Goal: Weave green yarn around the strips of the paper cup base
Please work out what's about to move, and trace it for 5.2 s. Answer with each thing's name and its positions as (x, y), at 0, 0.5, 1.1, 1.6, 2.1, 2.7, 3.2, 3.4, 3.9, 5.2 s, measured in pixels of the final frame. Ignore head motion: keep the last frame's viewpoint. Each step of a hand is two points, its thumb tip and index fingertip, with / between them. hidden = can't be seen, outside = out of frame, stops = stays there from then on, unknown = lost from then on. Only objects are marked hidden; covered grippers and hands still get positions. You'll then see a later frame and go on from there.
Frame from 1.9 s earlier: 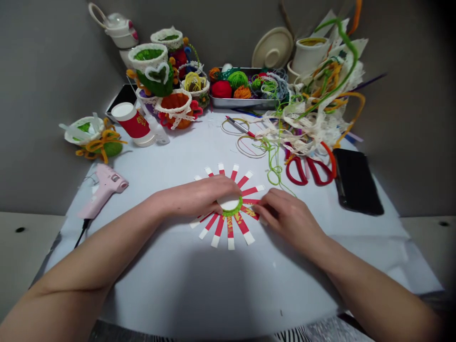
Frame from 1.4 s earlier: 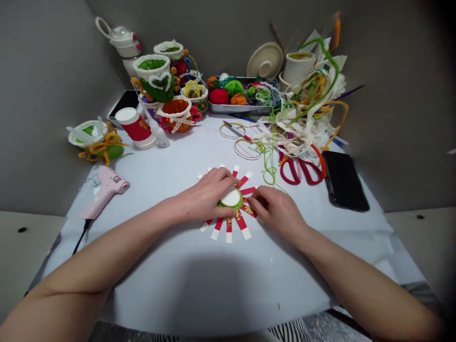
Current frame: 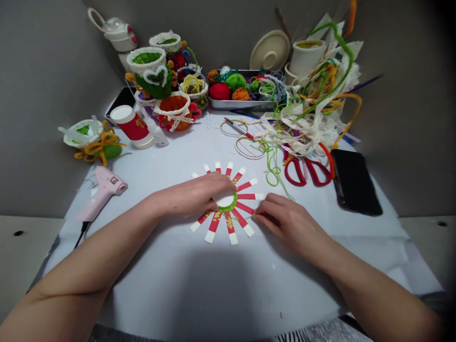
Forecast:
green yarn strand: (275, 181) (273, 178) (276, 183) (277, 184) (272, 178) (273, 177) (279, 189) (278, 188) (273, 175) (279, 185)
left hand: (212, 202)/(233, 200) (226, 213)/(243, 197) (216, 199)/(234, 196) (220, 199)/(233, 197) (214, 204)/(237, 202) (221, 203)/(238, 192) (217, 199)/(231, 204) (217, 199)/(233, 202) (216, 204)/(235, 204) (229, 202)/(241, 190)
right hand: (255, 213)/(259, 220) (253, 200)/(258, 207) (256, 221)/(255, 229) (263, 228)/(267, 240) (256, 202)/(261, 211) (256, 202)/(254, 206) (258, 238)/(264, 253) (263, 231)/(265, 245) (254, 196)/(257, 202) (262, 234)/(267, 247)

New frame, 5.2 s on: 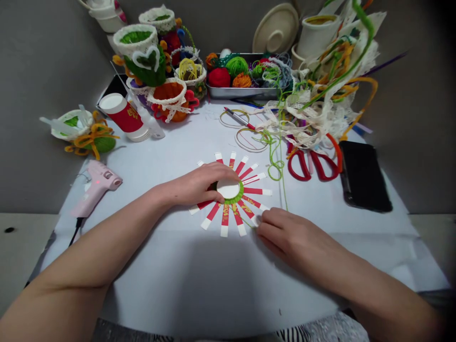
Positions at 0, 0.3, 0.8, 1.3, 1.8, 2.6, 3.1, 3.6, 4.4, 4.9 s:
green yarn strand: (281, 181) (286, 184) (280, 174) (276, 169) (275, 168) (280, 172) (277, 170) (275, 168) (283, 175) (287, 180)
left hand: (228, 198)/(241, 185) (227, 201)/(242, 190) (226, 202)/(241, 191) (227, 205)/(241, 191) (227, 199)/(242, 183) (227, 201)/(241, 186) (226, 199)/(242, 189) (226, 202)/(245, 184) (225, 197)/(243, 176) (227, 197)/(241, 177)
right hand: (262, 231)/(268, 245) (265, 238)/(271, 253) (270, 223)/(282, 232) (257, 186)/(267, 201) (264, 190)/(260, 193) (270, 230)/(272, 247) (261, 202)/(263, 208) (259, 188)/(260, 196) (264, 220)/(260, 231) (269, 230)/(273, 247)

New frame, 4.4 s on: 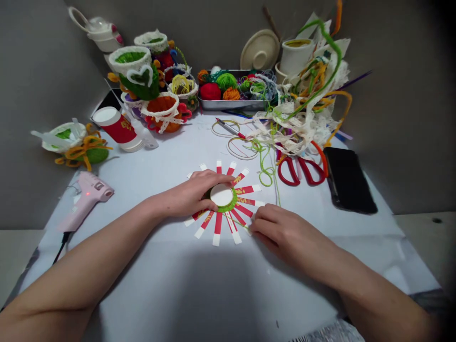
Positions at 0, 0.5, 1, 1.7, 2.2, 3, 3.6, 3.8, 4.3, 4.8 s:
green yarn strand: (273, 181) (277, 186) (267, 170) (267, 171) (276, 182) (268, 178) (267, 172) (268, 172) (277, 184) (269, 178)
left hand: (218, 204)/(235, 182) (220, 204)/(234, 183) (218, 205)/(234, 187) (229, 207)/(235, 185) (225, 207)/(235, 192) (225, 208)/(236, 193) (231, 209)/(236, 188) (227, 206)/(233, 187) (220, 208)/(230, 194) (220, 210)/(230, 198)
right hand: (256, 226)/(254, 237) (262, 236)/(267, 253) (252, 194)/(256, 202) (251, 195)/(249, 199) (260, 234)/(261, 245) (251, 208)/(256, 215) (250, 195)/(252, 200) (254, 196)/(252, 200) (260, 235)/(264, 253) (264, 220)/(264, 228)

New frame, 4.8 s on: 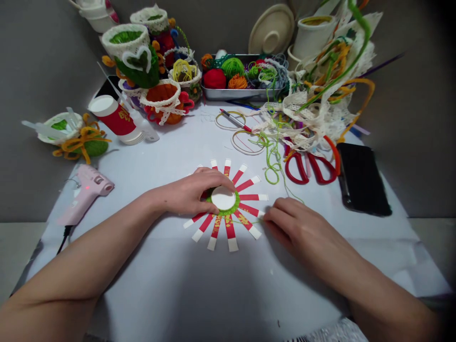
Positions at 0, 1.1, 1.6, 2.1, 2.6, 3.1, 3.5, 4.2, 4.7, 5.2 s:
green yarn strand: (276, 176) (274, 176) (280, 187) (274, 175) (272, 171) (274, 174) (279, 180) (271, 169) (273, 169) (278, 179)
left hand: (223, 208)/(234, 196) (219, 201)/(234, 187) (220, 208)/(236, 195) (220, 208)/(234, 195) (229, 222)/(237, 190) (219, 205)/(235, 192) (220, 205)/(234, 192) (218, 206)/(234, 193) (228, 212)/(237, 189) (219, 204)/(236, 194)
right hand: (269, 220)/(268, 228) (258, 210)/(252, 213) (259, 247)/(266, 266) (259, 203)/(262, 211) (255, 196)/(257, 202) (263, 216)/(256, 221) (265, 238)/(271, 255) (259, 192)/(262, 198) (258, 193)/(259, 200) (265, 231)/(259, 239)

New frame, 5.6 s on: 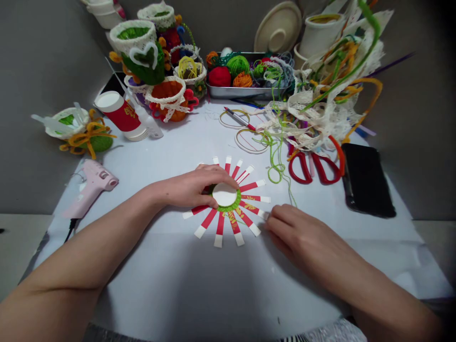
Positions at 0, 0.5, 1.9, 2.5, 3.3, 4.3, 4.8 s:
left hand: (222, 203)/(239, 192) (220, 204)/(238, 193) (225, 200)/(240, 190) (222, 199)/(239, 190) (226, 202)/(242, 184) (226, 204)/(240, 190) (232, 208)/(243, 193)
right hand: (271, 227)/(268, 238) (258, 193)/(260, 199) (263, 244)/(267, 260) (264, 197)/(265, 205) (260, 200)/(254, 204) (258, 207)/(261, 215) (257, 194)/(261, 202)

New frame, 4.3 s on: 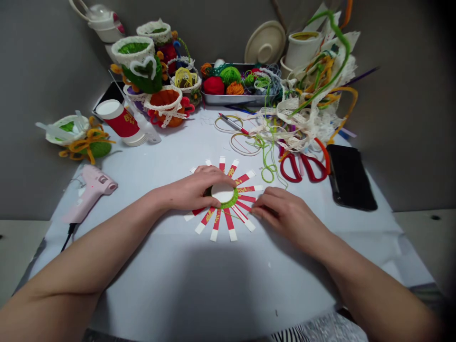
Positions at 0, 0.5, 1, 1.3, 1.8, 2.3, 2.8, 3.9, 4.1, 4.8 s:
green yarn strand: (269, 174) (269, 171) (271, 171) (273, 177) (273, 184) (275, 186) (273, 190) (269, 171) (269, 171) (273, 181)
left hand: (224, 204)/(236, 189) (229, 207)/(239, 193) (220, 203)/(238, 203) (218, 202)/(239, 207) (218, 202)/(240, 202) (219, 203)/(238, 204) (219, 203)/(237, 204) (220, 207)/(238, 203) (228, 210)/(238, 193) (217, 200)/(236, 195)
right hand: (254, 205)/(257, 212) (252, 193)/(256, 200) (257, 202)/(251, 206) (257, 225)/(253, 234) (260, 237)/(268, 252) (256, 248)/(262, 260) (257, 250)/(259, 262) (251, 194)/(255, 200) (252, 194)/(254, 200) (254, 229)/(252, 237)

